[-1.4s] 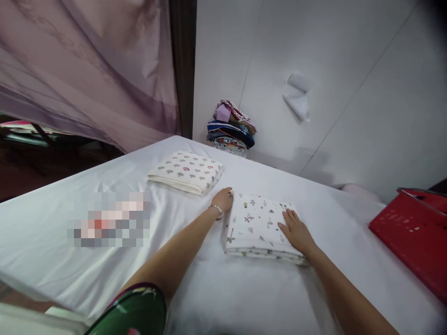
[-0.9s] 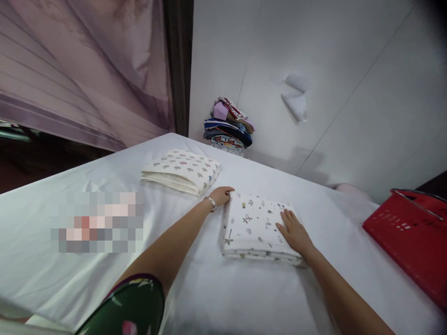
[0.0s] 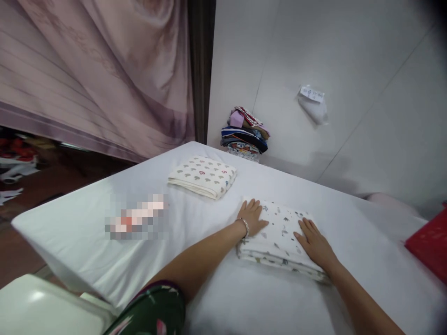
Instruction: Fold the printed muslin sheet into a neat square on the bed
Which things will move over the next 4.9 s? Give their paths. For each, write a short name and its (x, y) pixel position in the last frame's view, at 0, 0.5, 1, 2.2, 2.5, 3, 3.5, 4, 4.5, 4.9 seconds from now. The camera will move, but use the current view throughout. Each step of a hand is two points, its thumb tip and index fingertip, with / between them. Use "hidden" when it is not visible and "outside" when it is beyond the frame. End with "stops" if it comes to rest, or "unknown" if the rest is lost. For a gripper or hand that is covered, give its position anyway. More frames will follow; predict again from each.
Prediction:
left hand: (271, 220)/(265, 205) (269, 222)/(263, 207) (265, 219)/(263, 207) (264, 253)/(263, 250) (263, 254)/(263, 248) (264, 260)/(266, 251) (260, 258)/(266, 252) (262, 256)/(257, 259) stops
right hand: (297, 234)/(299, 222) (289, 218)/(290, 209) (304, 237)/(304, 226) (320, 272)/(312, 263) (319, 274)/(311, 260) (317, 280)/(311, 262) (322, 278)/(309, 262) (295, 272)/(288, 253) (251, 219)/(248, 210) (245, 211)/(245, 200)

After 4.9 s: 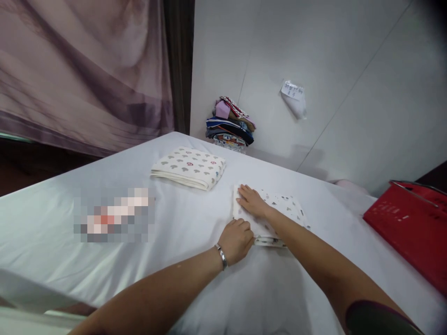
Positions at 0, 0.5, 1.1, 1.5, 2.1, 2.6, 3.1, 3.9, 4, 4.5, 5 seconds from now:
white muslin sheet with small prints: (269, 214) (266, 212) (271, 215) (271, 217) (273, 217) (279, 213) (264, 190) (269, 188) stops
left hand: (255, 238)/(249, 241) (253, 236)/(250, 240) (252, 232)/(251, 238) (240, 216)/(236, 206) (245, 211)/(233, 207) (256, 201)/(250, 199) (245, 179)/(240, 181) (254, 195)/(253, 196) (253, 195)/(253, 197) (253, 197)/(253, 198) (264, 204)/(264, 201)
right hand: (237, 200)/(236, 190) (252, 193)/(252, 185) (290, 198)/(292, 195) (303, 221)/(308, 216) (306, 219)/(301, 216) (312, 211)/(310, 201) (291, 198)/(293, 195) (297, 212)/(291, 207) (297, 211)/(291, 208) (297, 210)/(290, 209) (297, 212)/(293, 211)

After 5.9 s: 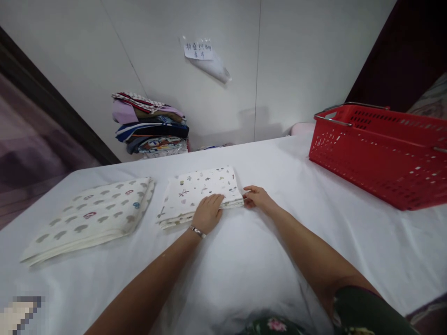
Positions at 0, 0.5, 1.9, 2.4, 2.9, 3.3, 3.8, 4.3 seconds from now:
left hand: (219, 209)/(225, 197) (229, 208)/(231, 195) (231, 205)/(231, 191) (227, 199)/(227, 190) (228, 198)/(228, 189) (229, 202)/(229, 188) (227, 202)/(227, 188) (232, 205)/(232, 192)
right hand: (245, 194)/(243, 189) (243, 198)/(241, 189) (239, 201)/(242, 187) (241, 197)/(243, 199) (237, 202)/(237, 203) (238, 200)/(235, 200) (239, 194)/(239, 196) (238, 200)/(238, 193)

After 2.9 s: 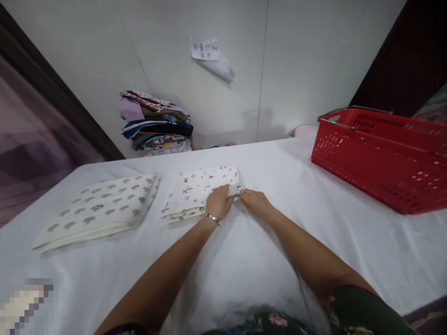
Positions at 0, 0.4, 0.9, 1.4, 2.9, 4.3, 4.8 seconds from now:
left hand: (230, 196)/(231, 187) (231, 200)/(232, 186) (229, 200)/(229, 186) (234, 203)/(234, 190) (238, 199)/(238, 197) stops
right hand: (240, 200)/(239, 201) (241, 198)/(238, 198) (242, 192)/(242, 194) (240, 198)/(240, 192) (243, 200)/(246, 185) stops

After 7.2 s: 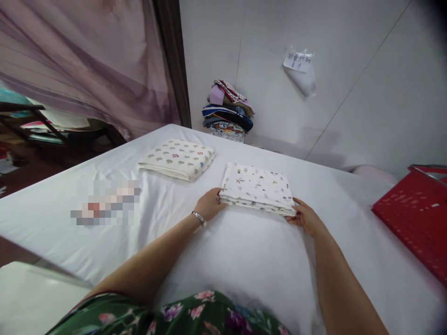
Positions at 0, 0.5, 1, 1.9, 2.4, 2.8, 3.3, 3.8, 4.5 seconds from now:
left hand: (225, 204)/(223, 193) (215, 199)/(215, 199) (213, 201)/(212, 201) (240, 207)/(239, 210) stops
right hand: (291, 208)/(292, 199) (288, 211)/(286, 200) (287, 215)/(286, 201) (263, 208)/(259, 206) (260, 212)/(256, 212) (258, 212)/(255, 210) (256, 213)/(252, 211) (255, 213)/(253, 212) (257, 210)/(254, 210)

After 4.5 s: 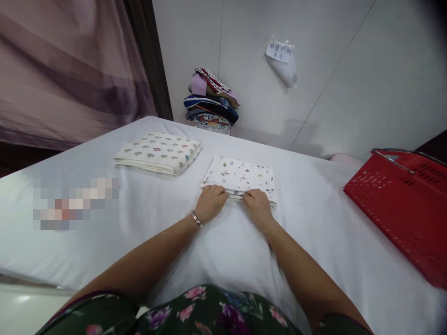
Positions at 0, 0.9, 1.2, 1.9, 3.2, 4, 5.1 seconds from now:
left hand: (226, 196)/(226, 200) (228, 198)/(227, 201) (229, 197)/(228, 199) (221, 198)/(225, 192) (229, 201)/(230, 200) (231, 200)/(229, 201) (215, 192)/(215, 194)

